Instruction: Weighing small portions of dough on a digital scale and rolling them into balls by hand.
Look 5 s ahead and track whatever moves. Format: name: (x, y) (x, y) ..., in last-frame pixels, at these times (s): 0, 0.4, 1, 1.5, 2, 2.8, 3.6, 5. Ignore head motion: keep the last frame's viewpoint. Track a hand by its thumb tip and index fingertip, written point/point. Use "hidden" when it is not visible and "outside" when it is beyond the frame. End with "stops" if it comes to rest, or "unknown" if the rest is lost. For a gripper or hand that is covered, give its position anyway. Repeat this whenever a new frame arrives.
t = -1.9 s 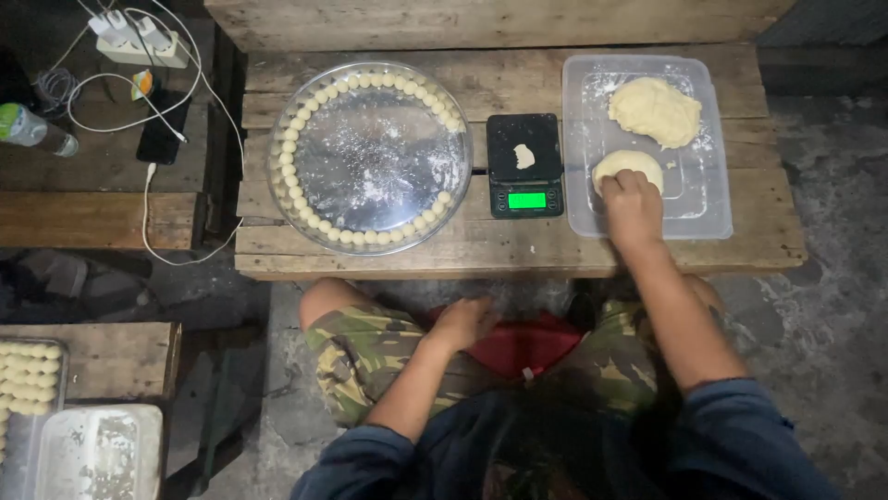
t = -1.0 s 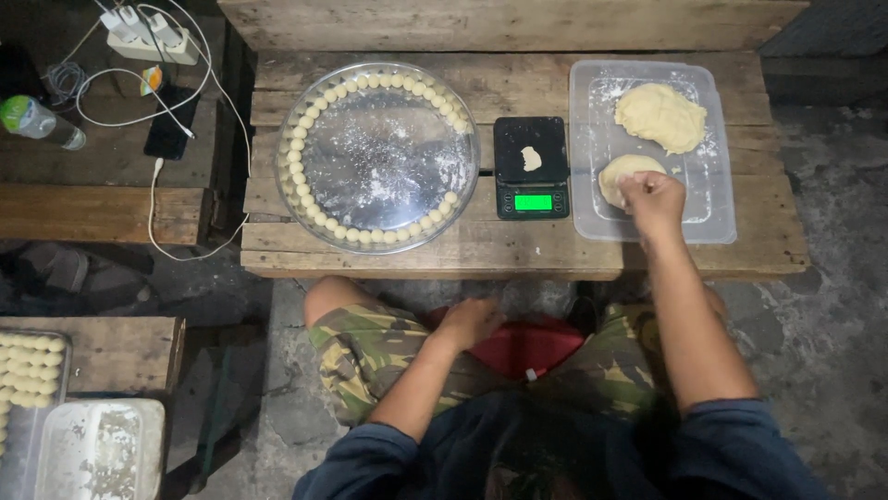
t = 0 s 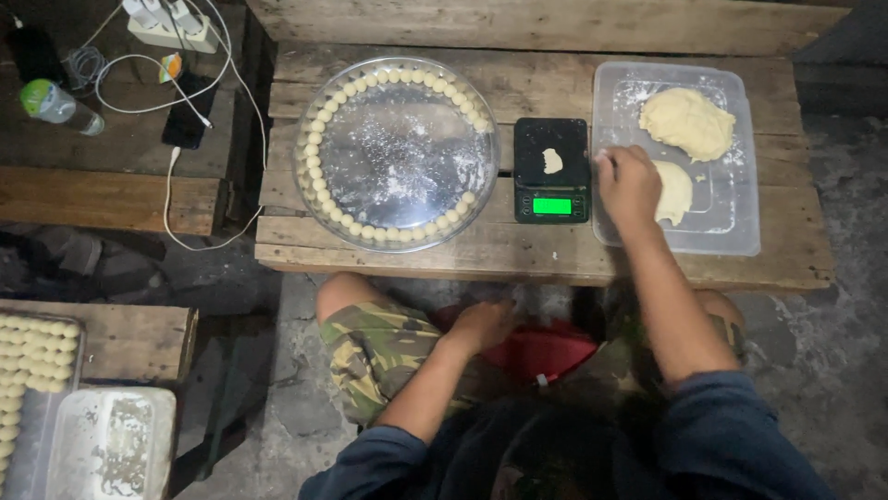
small dough portion: (552, 161) (552, 161) (552, 161) (552, 161) (528, 189) hidden hidden hidden
left hand: (514, 322)/(510, 318) (514, 325)/(513, 319) (512, 328)/(510, 316) (512, 328)/(513, 323) (517, 282)/(523, 291) (566, 314)/(582, 289) (540, 343)/(566, 285) (557, 334)/(583, 293)
right hand: (600, 157)/(605, 153) (631, 201)/(634, 194) (636, 194)/(642, 192) (565, 162)/(577, 154) (540, 193)/(545, 181) (558, 431)/(553, 322) (570, 446)/(593, 334) (597, 402)/(618, 311)

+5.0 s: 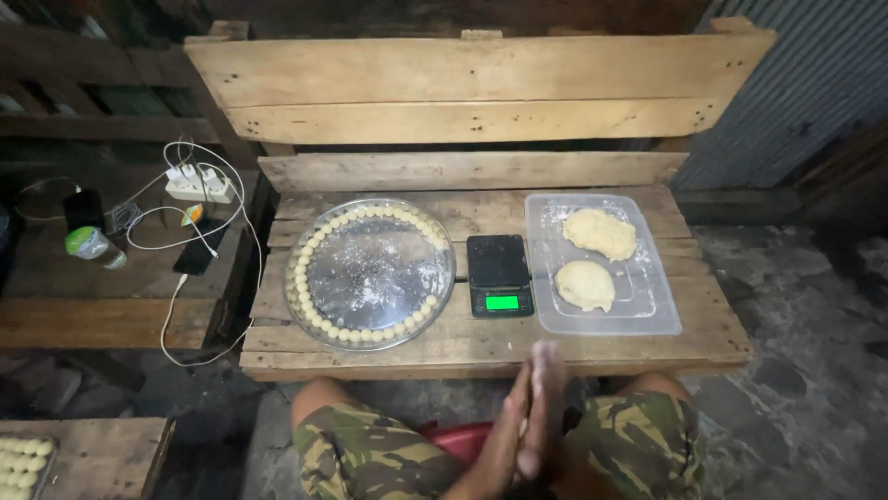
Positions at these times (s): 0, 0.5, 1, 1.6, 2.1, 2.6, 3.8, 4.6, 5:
left hand: (502, 395)/(525, 362) (492, 383)/(518, 354) (528, 401)/(534, 366) (520, 400)/(528, 365) (516, 403)/(519, 357) (515, 396)/(520, 364) (507, 381)/(505, 352) (506, 380)/(522, 360) (501, 408)/(513, 360)
right hand: (532, 442)/(536, 359) (508, 425)/(520, 373) (534, 436)/(544, 374) (525, 436)/(535, 382) (514, 449)/(521, 384) (513, 428)/(525, 364) (498, 456)/(496, 383) (510, 389)/(517, 367) (499, 400)/(518, 363)

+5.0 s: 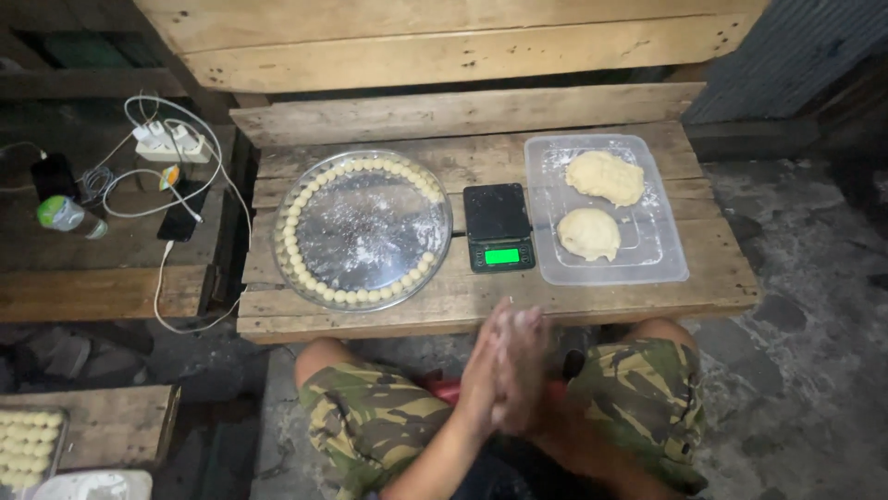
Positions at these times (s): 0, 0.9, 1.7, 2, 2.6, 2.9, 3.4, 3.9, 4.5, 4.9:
small dough portion: hidden (421, 272) hidden hidden (425, 240) stops
small dough portion: hidden hidden hidden hidden hidden hidden hidden (581, 240) (522, 327) (493, 330)
left hand: (499, 370)/(510, 318) (413, 253)/(426, 259) (426, 214)/(434, 220) (457, 247)/(453, 242) (578, 324)/(574, 286) (579, 326)/(571, 288) (576, 331)/(567, 294) (578, 329)/(579, 281) (507, 321)/(529, 330) (496, 339)/(494, 333)
right hand: (498, 350)/(516, 314) (570, 300)/(589, 269) (561, 292)/(578, 268) (573, 263)/(590, 247) (559, 235)/(561, 231) (557, 239)/(560, 235) (562, 237)/(562, 235) (575, 240)/(580, 235) (516, 327)/(519, 306) (504, 349)/(500, 320)

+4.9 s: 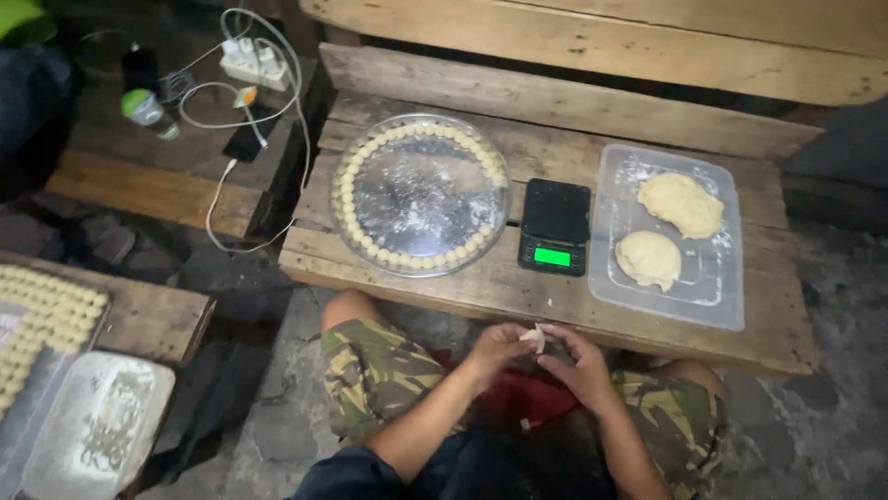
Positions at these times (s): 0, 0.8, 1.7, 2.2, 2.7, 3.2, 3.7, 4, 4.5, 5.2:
small dough portion: (534, 336) (540, 339) (534, 333) (545, 313) (558, 215) stops
left hand: (536, 346)/(534, 340) (540, 338)/(542, 331) (533, 331)/(533, 325) (519, 319)/(508, 296) (519, 336)/(517, 322) (519, 337)/(524, 342) stops
right hand: (540, 358)/(544, 328) (541, 340)/(546, 335) (539, 334)/(544, 332) (553, 311)/(556, 314) (604, 222)/(612, 216) (663, 304)/(675, 298) (664, 305)/(673, 300) (658, 298)/(674, 292) (657, 285)/(671, 283) (663, 289)/(669, 291)

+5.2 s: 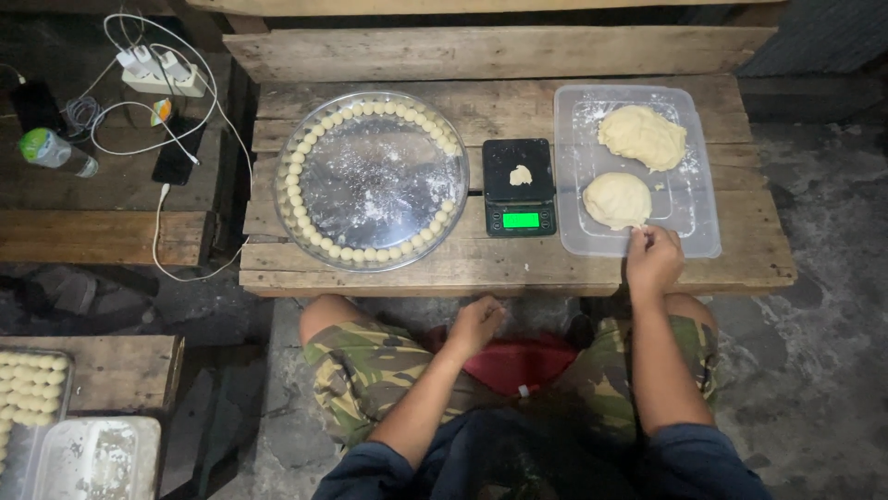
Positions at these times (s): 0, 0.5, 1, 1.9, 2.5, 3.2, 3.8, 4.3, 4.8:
left hand: (499, 311)/(502, 312) (502, 311)/(504, 310) (500, 313)/(503, 310) (503, 310)/(507, 306) (521, 307)/(517, 303) (529, 348)/(567, 285) (533, 336)/(538, 278) (526, 337)/(553, 285) (510, 351)/(554, 301)
right hand: (638, 231)/(644, 232) (619, 209)/(625, 206) (519, 178)/(528, 177) (517, 177)/(513, 159) (523, 318)/(530, 283) (542, 388)/(564, 310) (563, 453)/(588, 344) (550, 460)/(573, 381) (566, 399)/(589, 327)

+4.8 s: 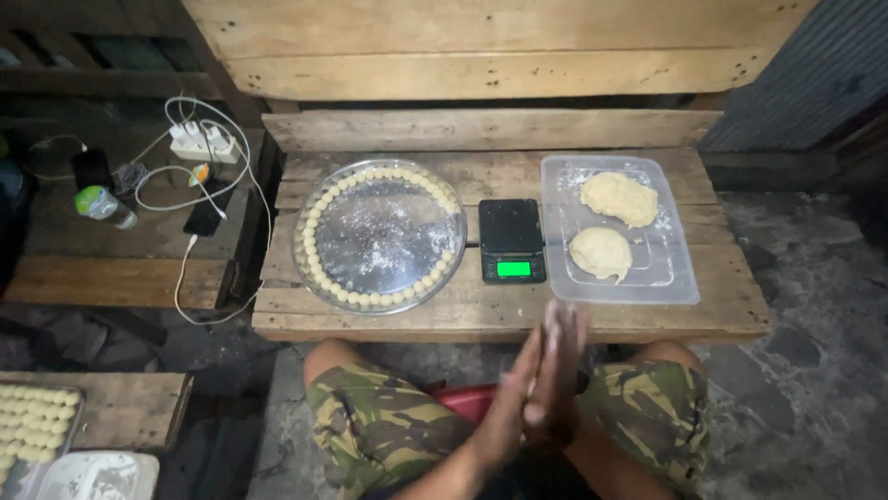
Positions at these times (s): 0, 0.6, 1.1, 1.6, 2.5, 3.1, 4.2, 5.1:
small dough portion: hidden hidden (511, 380) (503, 383) (473, 300) (453, 245) stops
left hand: (499, 366)/(539, 326) (521, 366)/(548, 333) (521, 347)/(514, 314) (493, 351)/(508, 355) (444, 230)/(451, 220) (446, 251)/(454, 223) (596, 301)/(604, 254) (594, 301)/(603, 257)
right hand: (548, 405)/(563, 335) (530, 398)/(544, 341) (522, 386)/(537, 338) (517, 393)/(528, 318) (582, 327)/(597, 299) (582, 319)/(599, 297) (604, 270)/(609, 267) (601, 267)/(604, 264)

